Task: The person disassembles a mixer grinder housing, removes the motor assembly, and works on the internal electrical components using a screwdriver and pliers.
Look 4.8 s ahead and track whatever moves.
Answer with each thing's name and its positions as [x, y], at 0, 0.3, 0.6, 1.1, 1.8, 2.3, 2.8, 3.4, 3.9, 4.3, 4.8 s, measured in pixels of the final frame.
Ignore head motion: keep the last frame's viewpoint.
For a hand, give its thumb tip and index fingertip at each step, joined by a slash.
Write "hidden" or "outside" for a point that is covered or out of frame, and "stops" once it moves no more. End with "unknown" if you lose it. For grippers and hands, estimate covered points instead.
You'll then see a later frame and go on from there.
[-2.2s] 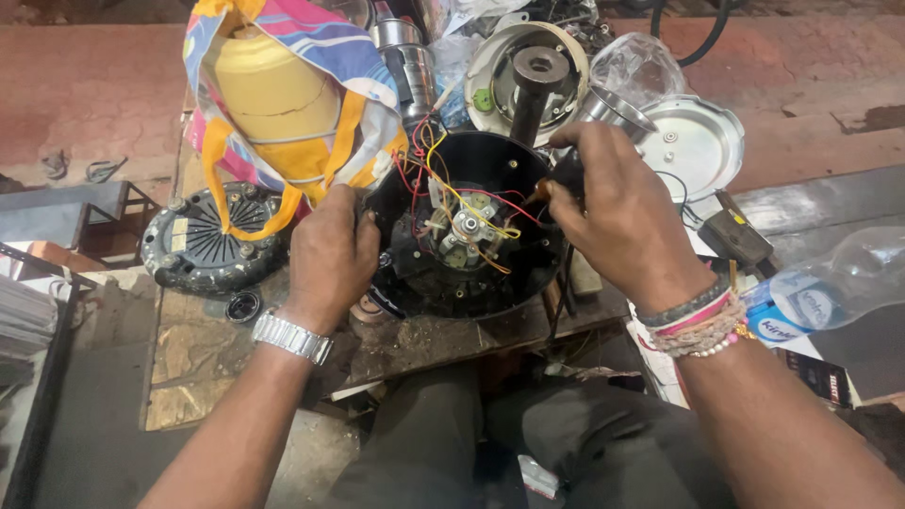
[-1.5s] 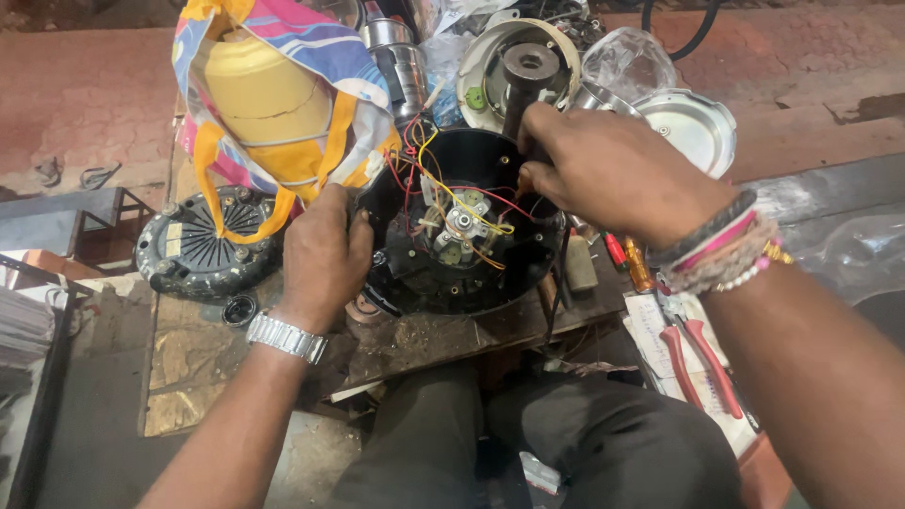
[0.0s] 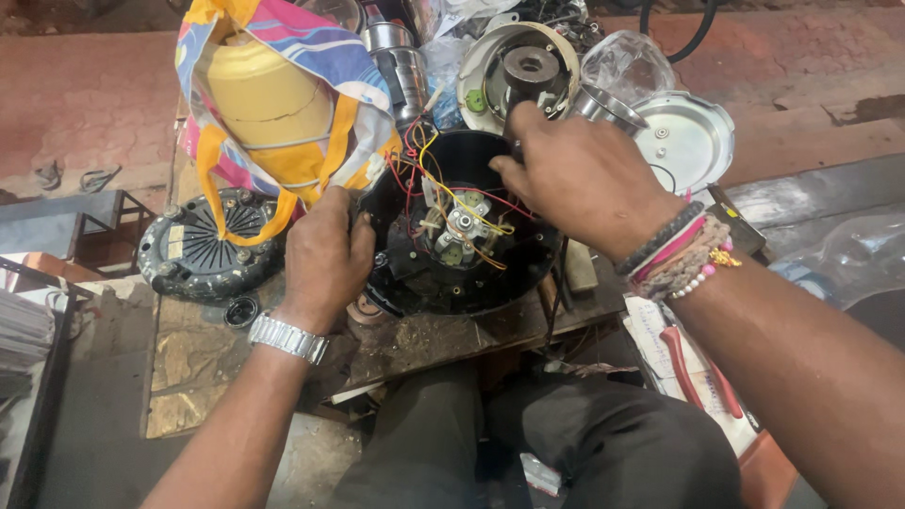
black and amber handled screwdriver: [518, 153] [505, 142] [512, 161] [523, 193] [520, 190] [520, 171] [524, 173] [529, 176] hidden hidden hidden
right hand: [501, 163]/[540, 140] [489, 157]/[518, 124] [507, 177]/[559, 151] [527, 211]/[485, 178] [526, 197]/[497, 160] [505, 190]/[524, 135] [523, 181]/[554, 169] [509, 199]/[529, 136] [527, 172]/[525, 147] [526, 159]/[518, 127] [535, 173]/[492, 148]

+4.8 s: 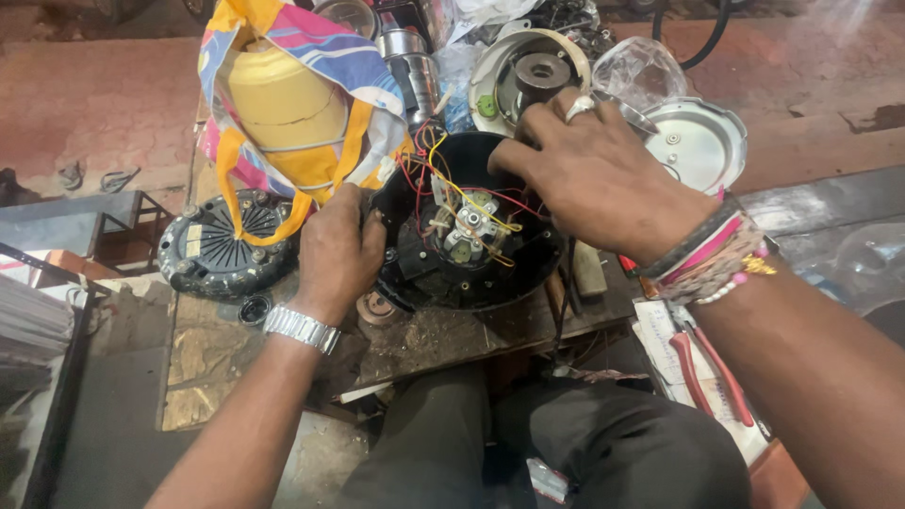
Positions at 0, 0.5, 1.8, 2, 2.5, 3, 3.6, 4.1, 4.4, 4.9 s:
black mixer grinder housing: [470, 222] [469, 221] [461, 205] [462, 203] [478, 204] [470, 212] [462, 194] [471, 210] [452, 207] [453, 208]
black and amber handled screwdriver: hidden hidden [543, 355] [542, 352] [533, 360] [588, 380] [636, 357] [796, 238] [561, 183] [530, 180]
electric motor with coloured wires: [471, 226] [471, 224] [476, 188] [479, 193] [486, 209] [477, 227] [458, 214] [459, 234] [442, 227] [441, 230]
left hand: [377, 214]/[360, 209] [375, 214]/[358, 208] [484, 240]/[481, 217] [476, 218]/[485, 191] [448, 261]/[459, 244] [479, 283]/[399, 247] [411, 202]/[402, 175] [409, 205]/[416, 167] [388, 216]/[393, 171] [390, 230]/[382, 178]
right hand: [541, 176]/[499, 150] [560, 188]/[550, 180] [549, 375]/[555, 357] [547, 378]/[551, 363] [540, 388]/[544, 373] [586, 413]/[592, 392] [629, 391]/[635, 368] [791, 243]/[803, 218] [554, 173]/[591, 125] [521, 177]/[547, 128]

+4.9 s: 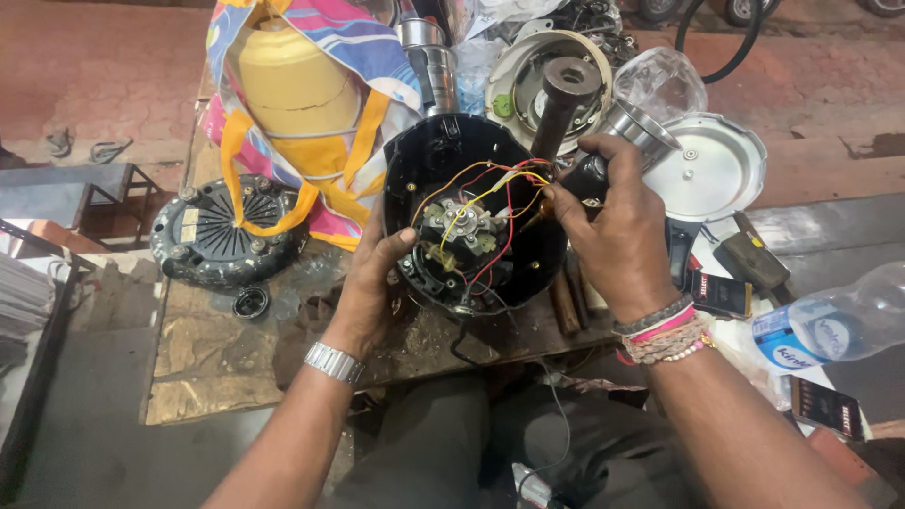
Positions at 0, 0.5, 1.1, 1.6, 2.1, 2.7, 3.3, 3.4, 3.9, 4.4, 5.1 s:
black and amber handled screwdriver: [563, 195] [557, 189] [521, 178] [532, 186] [523, 184] [529, 185] [520, 200] [522, 195] [526, 185] [601, 179] [678, 280]
left hand: [411, 235]/[402, 177] [407, 235]/[399, 182] [397, 236]/[399, 176] [395, 232]/[403, 176] [406, 222]/[411, 170] [407, 219]/[413, 171] [406, 230]/[408, 172] [404, 233]/[406, 172] [402, 235]/[406, 178] [383, 206]/[403, 195] [400, 237]/[394, 170]
right hand: [553, 190]/[587, 143] [549, 184]/[581, 137] [510, 186]/[536, 143] [531, 146]/[539, 121] [497, 176]/[491, 137] [533, 142]/[561, 140] [502, 166]/[539, 121] [519, 159]/[547, 142] [509, 181]/[506, 138] [638, 178]/[657, 148] [696, 310]/[703, 297]

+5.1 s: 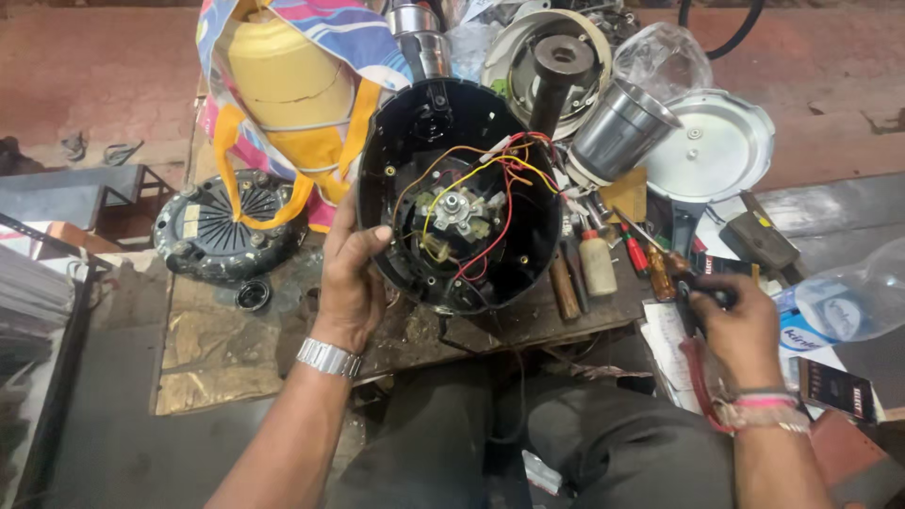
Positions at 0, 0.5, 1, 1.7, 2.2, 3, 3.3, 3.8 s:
black mixer grinder housing: [458, 198] [466, 191] [485, 192] [474, 188] [432, 190] [435, 198] [437, 189] [508, 210]
electric motor with coloured wires: [452, 223] [457, 221] [462, 212] [457, 226] [438, 227] [428, 234] [474, 246] [474, 246]
black mixer top cover: hidden hidden [455, 291] hidden hidden [455, 176] stops
left hand: [380, 231]/[375, 165] [383, 209]/[393, 158] [401, 169]/[410, 161] [395, 207]/[395, 158] [373, 200]/[384, 165] [363, 197]/[369, 168] [377, 192]/[365, 158] [459, 197]/[408, 120]
right hand: [697, 296]/[703, 282] [566, 294]/[575, 247] [534, 294]/[534, 231] [628, 219]/[632, 198] [454, 175]/[461, 173] [448, 188]/[460, 190] [436, 165]/[434, 157] [530, 176]/[522, 157]

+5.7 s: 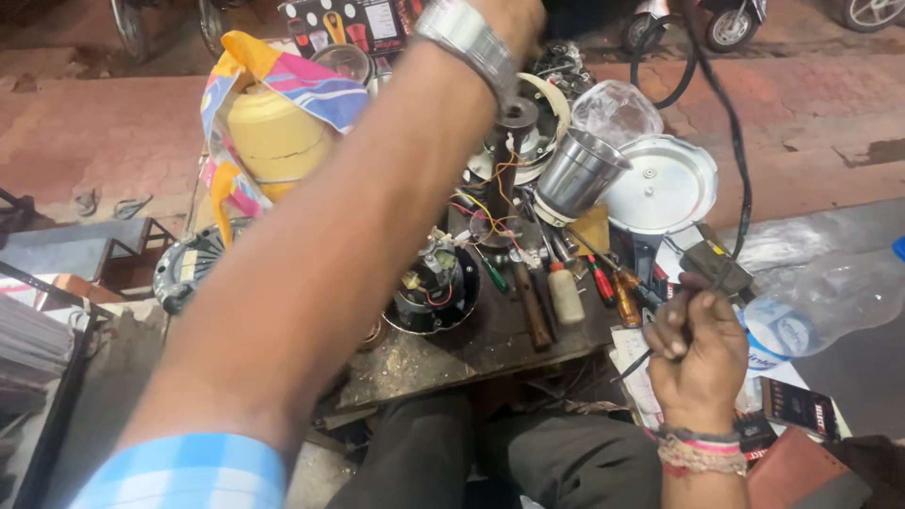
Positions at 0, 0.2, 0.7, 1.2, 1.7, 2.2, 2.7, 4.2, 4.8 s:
black mixer grinder housing: hidden [642, 45] [722, 159] [700, 205] [709, 217] stops
electric motor with coloured wires: [431, 280] [431, 280] [431, 280] [431, 280] [431, 280] [431, 280] [431, 280] [433, 253] [404, 250]
black mixer top cover: [431, 320] [431, 320] [431, 320] [431, 320] [431, 320] [431, 320] [431, 320] [433, 206] [452, 246]
black power cord: [744, 198] [764, 217] [689, 309] [652, 332] stops
right hand: [684, 303]/[672, 290] [705, 296]/[700, 284] [684, 318]/[693, 296] [654, 315]/[660, 295] [597, 347]/[637, 315] [503, 376]/[496, 331] [516, 361]/[514, 329] [477, 298]/[482, 271] [495, 286]/[507, 268]

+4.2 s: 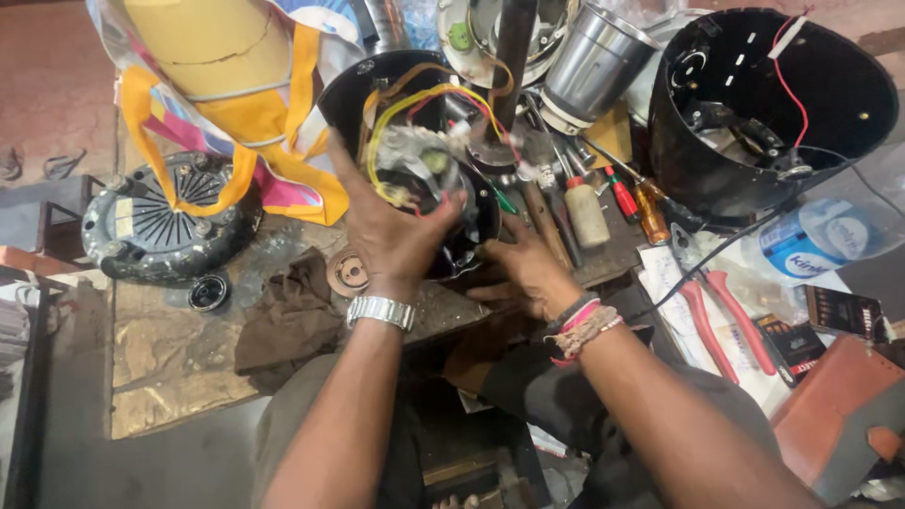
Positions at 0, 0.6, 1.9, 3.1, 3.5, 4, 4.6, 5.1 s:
electric motor with coloured wires: [421, 177] [375, 178] [414, 215] [407, 216] [398, 208] [402, 214] stops
black mixer top cover: [410, 127] [441, 181] [393, 92] stops
small round motor mount disc: hidden [434, 208] [474, 219] [506, 212] [549, 188] [552, 190] [553, 179] [621, 182]
left hand: [459, 190]/[321, 130] [383, 163]/[277, 136] [376, 193]/[400, 189] [378, 190]/[395, 187] [337, 200]/[389, 180] [343, 203]/[395, 189] [346, 204]/[401, 191] [350, 202]/[398, 191]
right hand: [480, 243]/[481, 210] [501, 226]/[512, 203] [479, 237]/[483, 213] [478, 233]/[491, 191] [570, 190]/[550, 165] [573, 192]/[555, 165] [578, 178]/[561, 162] [628, 181]/[638, 168]

